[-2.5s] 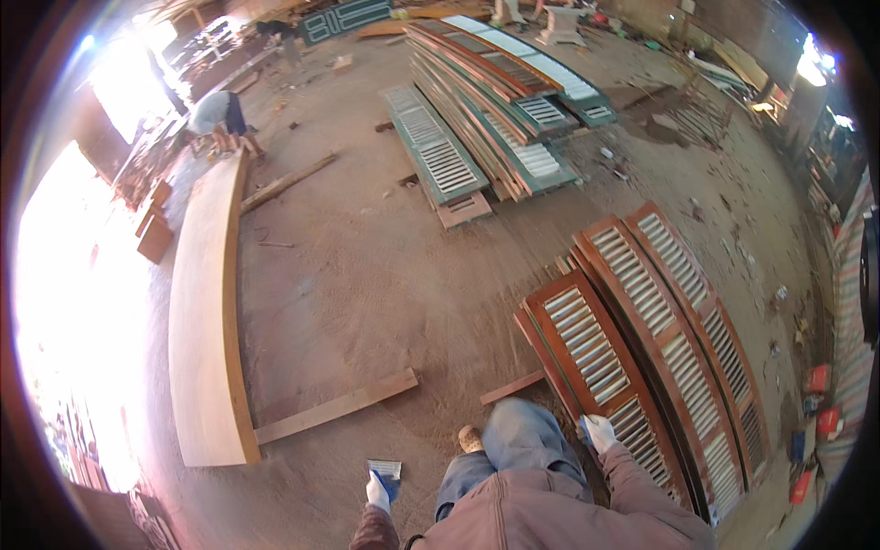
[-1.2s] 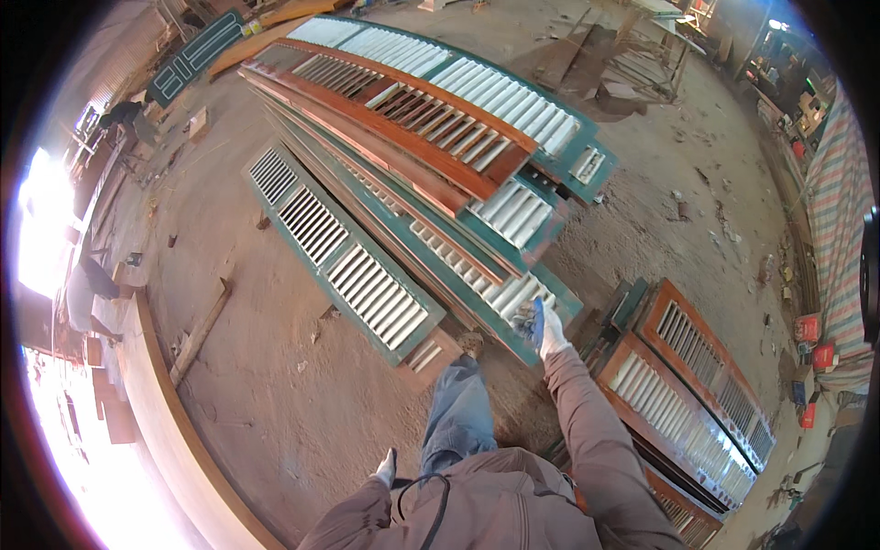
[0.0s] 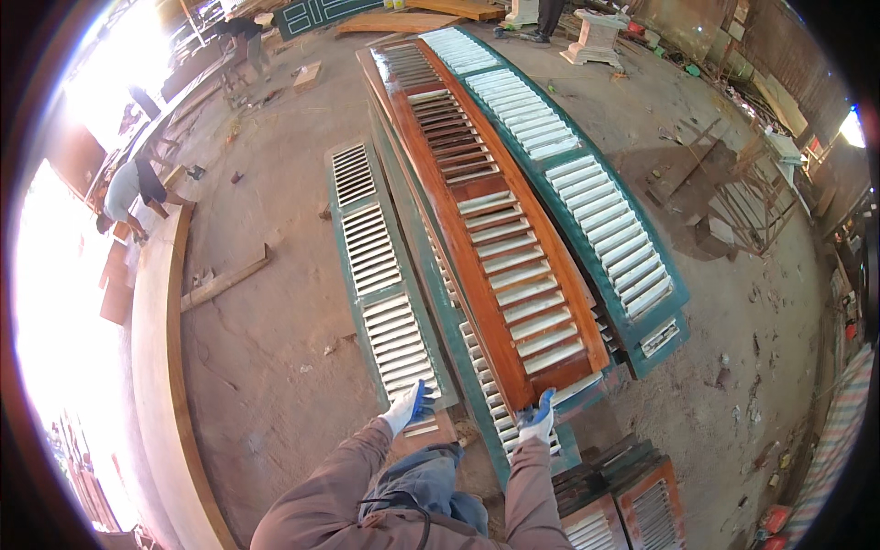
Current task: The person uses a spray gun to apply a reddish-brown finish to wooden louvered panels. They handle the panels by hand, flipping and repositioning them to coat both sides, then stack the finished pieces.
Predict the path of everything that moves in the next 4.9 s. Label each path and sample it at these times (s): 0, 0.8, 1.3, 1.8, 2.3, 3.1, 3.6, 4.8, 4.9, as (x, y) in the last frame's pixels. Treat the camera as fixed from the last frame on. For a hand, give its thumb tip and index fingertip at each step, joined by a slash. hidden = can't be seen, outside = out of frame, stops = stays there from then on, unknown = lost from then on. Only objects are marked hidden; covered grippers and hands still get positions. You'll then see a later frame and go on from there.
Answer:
glossy reddish-brown louvered panel: (481, 206) (498, 322) (501, 357) (510, 350) (488, 316) (476, 389) (475, 472) outside outside
left hand: (416, 380)/(428, 392) (440, 329)/(454, 334) (446, 354)/(457, 360) (450, 337)/(463, 343) (430, 329)/(448, 329) (482, 309)/(479, 322) (518, 361)/(512, 369) outside outside
right hand: (553, 391)/(536, 386) outside/(529, 547) outside (576, 548)/(576, 549) (567, 380)/(570, 366) (571, 392)/(558, 409) (539, 542)/(521, 549) unknown

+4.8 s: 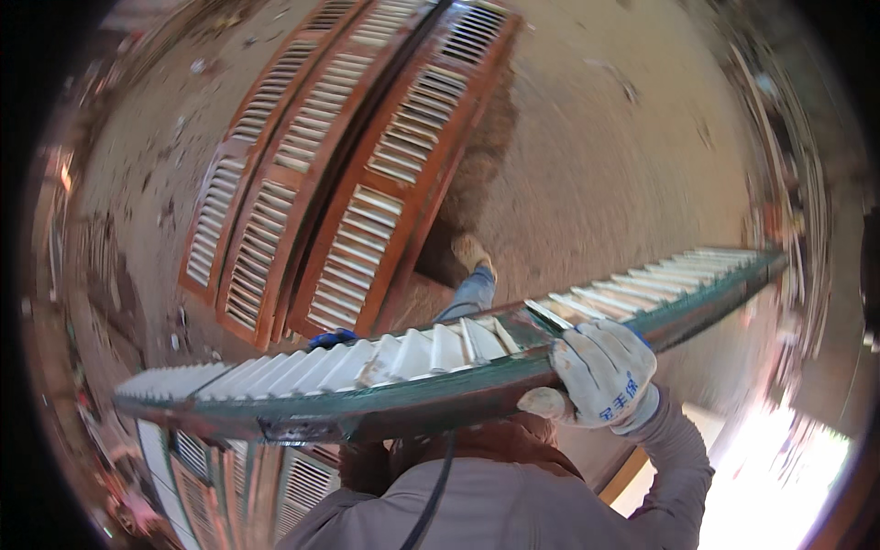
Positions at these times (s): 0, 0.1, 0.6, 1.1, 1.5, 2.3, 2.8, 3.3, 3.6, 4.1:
glossy reddish-brown louvered panel: (433, 368) (446, 322) (471, 171) (509, 91) (457, 111) (430, 112) (384, 107) (356, 121) stops
left hand: (326, 361)/(338, 348) (344, 341)/(356, 327) (438, 225)/(443, 210) (487, 166)/(483, 152) (487, 172)/(475, 161) (479, 168)/(475, 161) (408, 176)/(403, 169) (369, 148)/(380, 150) (377, 113)/(386, 127) (505, 161)/(518, 175)
right hand: (522, 394)/(566, 345) (552, 272)/(588, 230) outside outside outside outside (408, 17)/(404, 21) (370, 40)/(374, 42) (348, 22)/(349, 21) outside

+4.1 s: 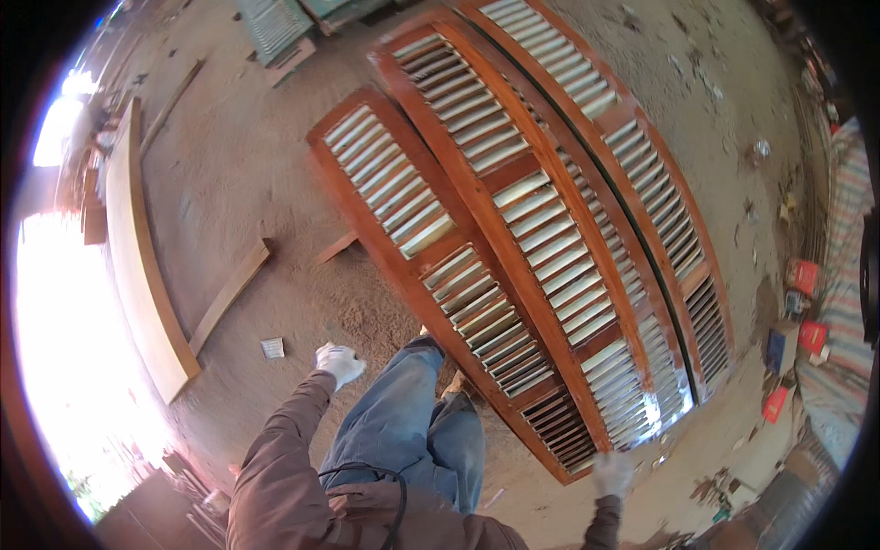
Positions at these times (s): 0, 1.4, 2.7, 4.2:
left hand: (364, 359)/(353, 359) (144, 156)/(168, 141) outside outside
right hand: (600, 457)/(611, 458) (170, 154)/(179, 149) outside outside

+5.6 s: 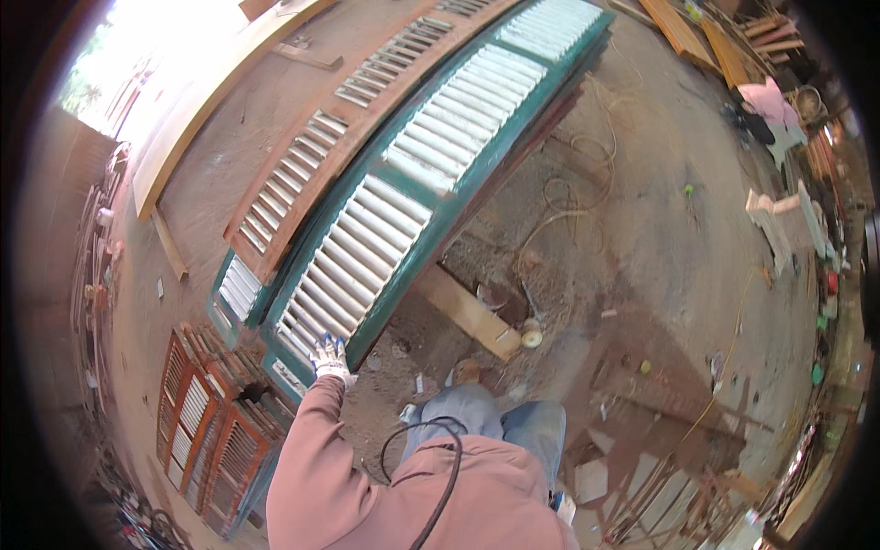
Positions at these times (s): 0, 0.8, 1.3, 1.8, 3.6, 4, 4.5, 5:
louvered panel with one green face and one matte brown face: (440, 144) (440, 144) (473, 174) (477, 163) (481, 141) (479, 152) (464, 159) (475, 184)
left hand: (361, 374)/(338, 337) (467, 227)/(469, 251) (455, 227)/(463, 227) (455, 209)/(462, 208) (449, 178)/(448, 178) (454, 172)/(454, 173) (450, 152)/(447, 152) (441, 138)/(440, 146)
right hand: (558, 487)/(553, 491) (653, 131)/(651, 107) (577, 97)/(551, 78) (572, 89)/(550, 72) (512, 46)/(518, 44) (515, 47)/(523, 42) (525, 48)/(533, 44) (543, 71)/(549, 63)

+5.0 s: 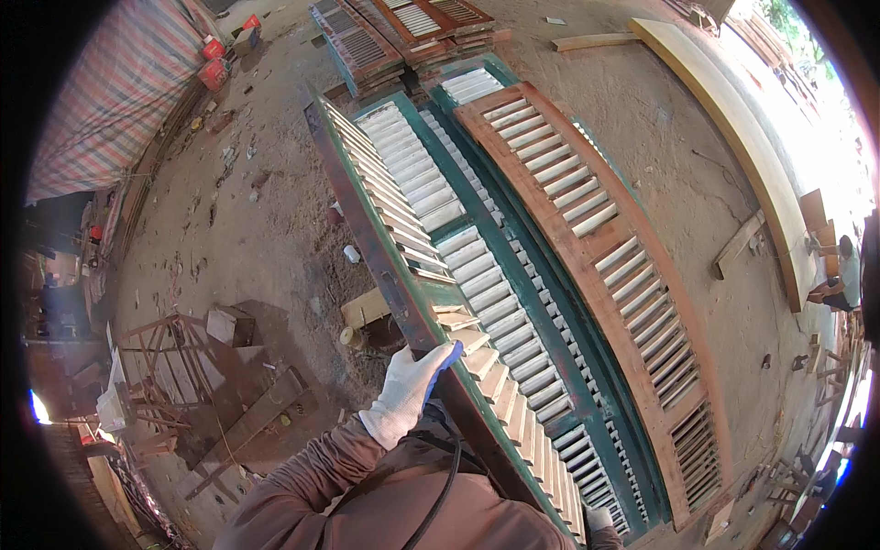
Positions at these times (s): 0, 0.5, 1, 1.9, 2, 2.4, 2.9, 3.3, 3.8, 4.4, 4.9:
louvered panel with one green face and one matte brown face: (467, 364) (522, 326) (546, 295) (565, 346) stops
spray gun with cream paint cup: (353, 337) (353, 337) (353, 337) (353, 337) (353, 337) (353, 337) (353, 337) (369, 339) (369, 401) outside (592, 526)
left hand: (452, 347)/(456, 341) (537, 331)/(517, 298) (405, 310)/(383, 288) (542, 404)/(571, 397) (531, 426)/(560, 422) (414, 424)/(420, 412) (327, 395)/(331, 381) (367, 345)/(370, 327) (369, 424)/(374, 421) outside (512, 425)/(538, 403)
right hand: (585, 505)/(592, 516) (616, 477)/(632, 460) (653, 384)/(661, 376) outside outside (360, 538)/(362, 540) (359, 532)/(361, 530) (348, 513)/(349, 512) (363, 494)/(379, 495) outside (545, 515)/(567, 508)

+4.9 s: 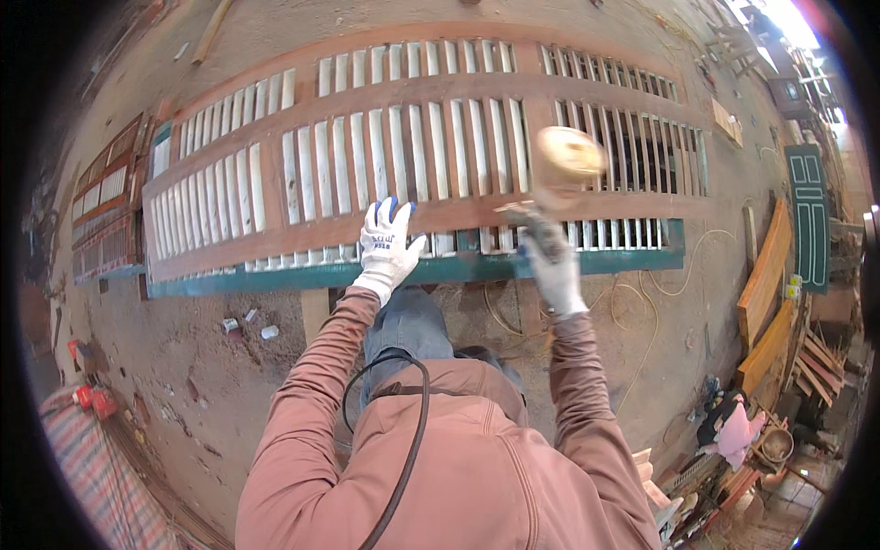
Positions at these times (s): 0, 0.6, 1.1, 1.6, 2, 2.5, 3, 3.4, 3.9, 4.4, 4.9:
louvered panel with one green face and one matte brown face: (401, 158) (401, 158) (401, 158) (401, 158) (401, 158) (401, 158) (401, 158) (401, 158) (404, 171) (411, 170) (432, 148)
spray gun with cream paint cup: (557, 192) (639, 109) (717, 180) (380, 125) (232, 241) (142, 240) (244, 120) (512, 144) (588, 280) (599, 295) (641, 273)
left hand: (418, 239)/(403, 205) (404, 210)/(388, 179) (409, 206)/(384, 179) (331, 187)/(304, 171) (282, 267)/(255, 266) (289, 279)/(268, 272) (242, 240)/(225, 230) (367, 182)/(338, 159) (357, 153)/(340, 158) (351, 164)/(332, 160) (570, 149)/(548, 146)
right hand: (523, 243)/(526, 215) (615, 137)/(619, 123) (688, 199)/(690, 187) (391, 175)/(390, 151) (250, 266)/(246, 249) (151, 261)/(150, 246) (255, 159)/(259, 146) (481, 190)/(493, 168) (544, 300)/(567, 283) (549, 304)/(571, 292) (605, 292)/(623, 278)

